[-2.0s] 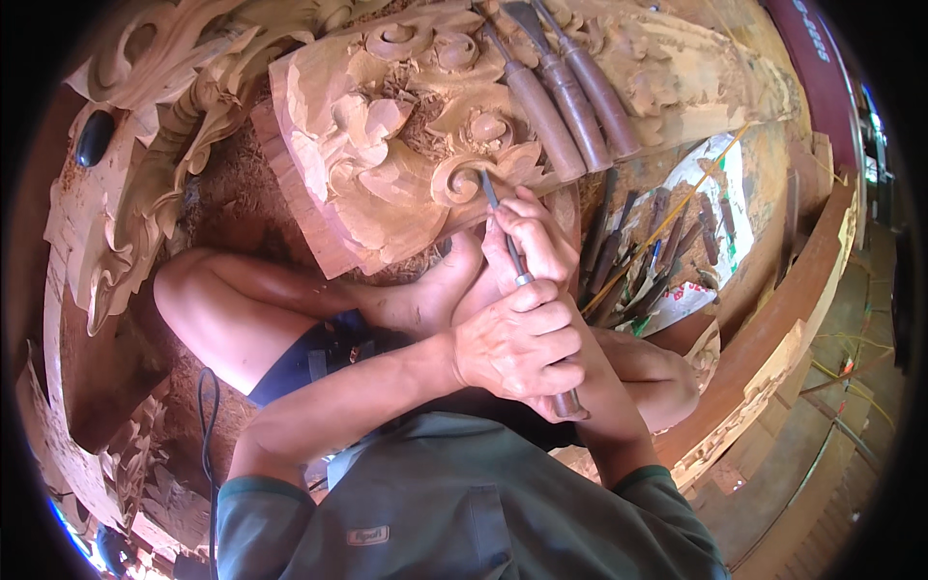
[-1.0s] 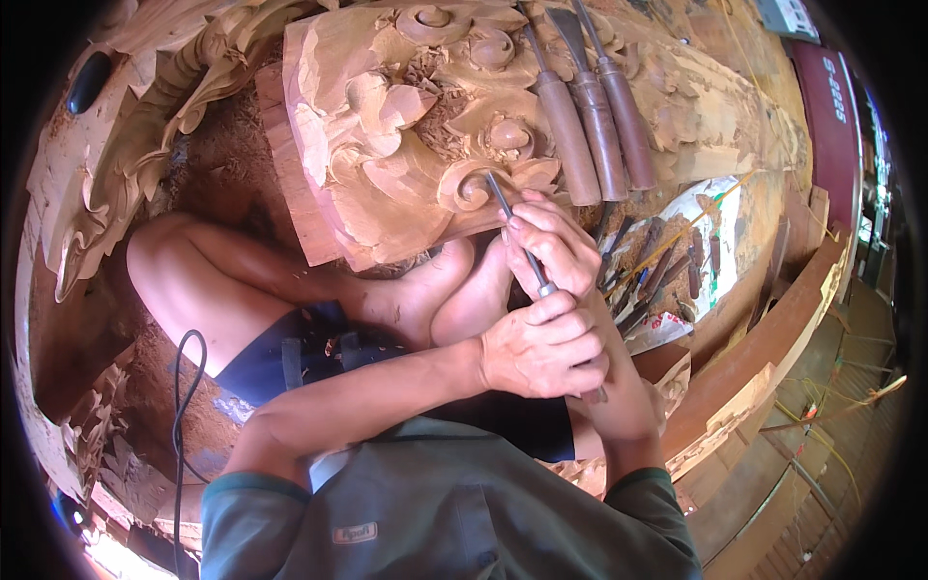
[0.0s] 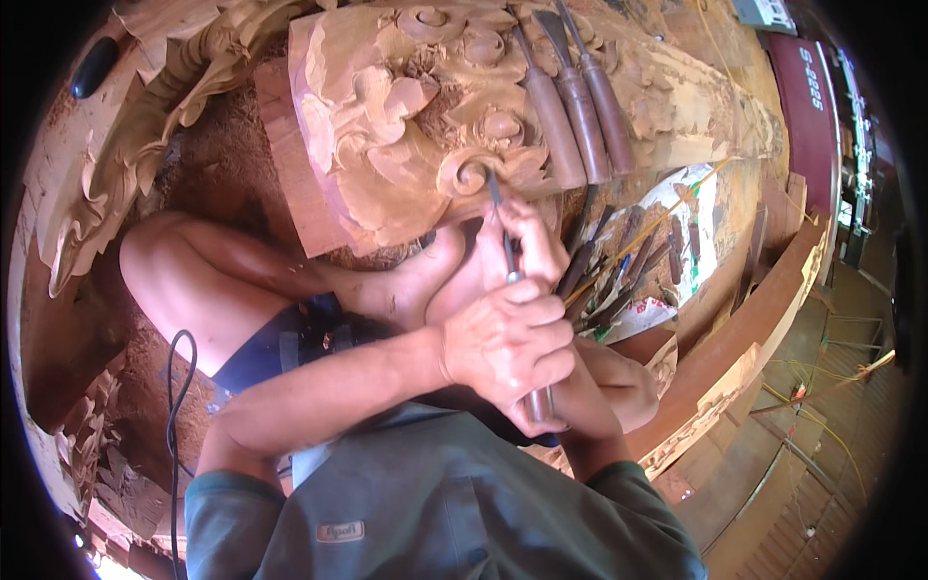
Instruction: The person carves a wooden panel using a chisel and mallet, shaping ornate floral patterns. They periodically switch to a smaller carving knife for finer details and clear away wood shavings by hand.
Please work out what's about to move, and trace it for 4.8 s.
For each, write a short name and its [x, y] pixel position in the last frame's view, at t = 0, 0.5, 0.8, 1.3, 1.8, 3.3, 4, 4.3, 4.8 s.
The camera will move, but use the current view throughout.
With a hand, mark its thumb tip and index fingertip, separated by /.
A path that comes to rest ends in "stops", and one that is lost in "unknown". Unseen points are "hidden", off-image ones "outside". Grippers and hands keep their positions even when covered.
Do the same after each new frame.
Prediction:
left hand: [552, 422]/[540, 368] [562, 439]/[533, 372] [561, 445]/[526, 374] [541, 445]/[525, 369] [552, 446]/[527, 364] [545, 460]/[538, 379] [548, 458]/[533, 379] [553, 445]/[540, 369] [550, 460]/[531, 380]
right hand: [490, 215]/[499, 218] [479, 222]/[495, 225] [479, 220]/[491, 223] [483, 223]/[495, 231] [484, 225]/[501, 222] [492, 233]/[501, 233] [494, 223]/[502, 228] [497, 223]/[511, 234] [489, 225]/[503, 238]

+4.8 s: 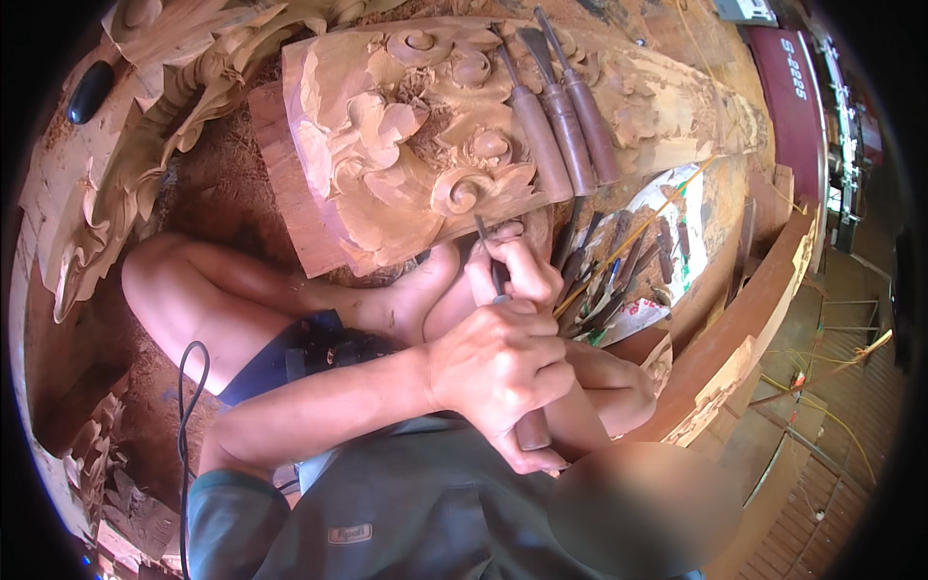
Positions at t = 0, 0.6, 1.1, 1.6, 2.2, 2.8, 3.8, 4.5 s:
wood-handled carving chisel: [505, 304] [508, 311] [515, 305] [529, 269] [441, 355] [395, 327] [396, 330] [446, 327]
flat reddish wooden mallet: [538, 229] [538, 229] [538, 229] [537, 246] [535, 267] [616, 263] [512, 436] [536, 421]
left hand: [551, 459]/[529, 384] [588, 384]/[592, 340] [596, 378]/[597, 320] [627, 303]/[613, 254] [476, 439]/[481, 420] [404, 407]/[411, 382] [402, 388]/[404, 373] [519, 333]/[514, 346]
right hand: [481, 237]/[496, 249] [506, 296]/[465, 259] [543, 296]/[466, 254] [489, 268]/[481, 219] [507, 284]/[533, 261] [591, 290]/[620, 267] [507, 427]/[507, 413] [546, 439]/[577, 391]

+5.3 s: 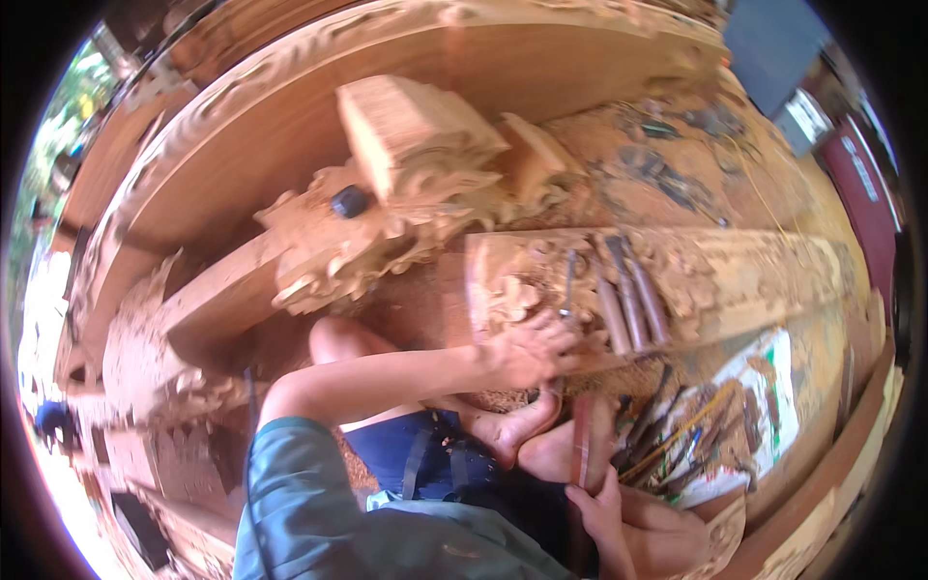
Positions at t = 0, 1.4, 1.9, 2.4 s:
wood-handled carving chisel: [566, 312] hidden hidden [509, 451]
flat reddish wooden mallet: [584, 471] [577, 524] stops
right hand: [568, 486]/[594, 457] [697, 568]/[710, 573] [678, 570]/[672, 570] [797, 350]/[802, 337]

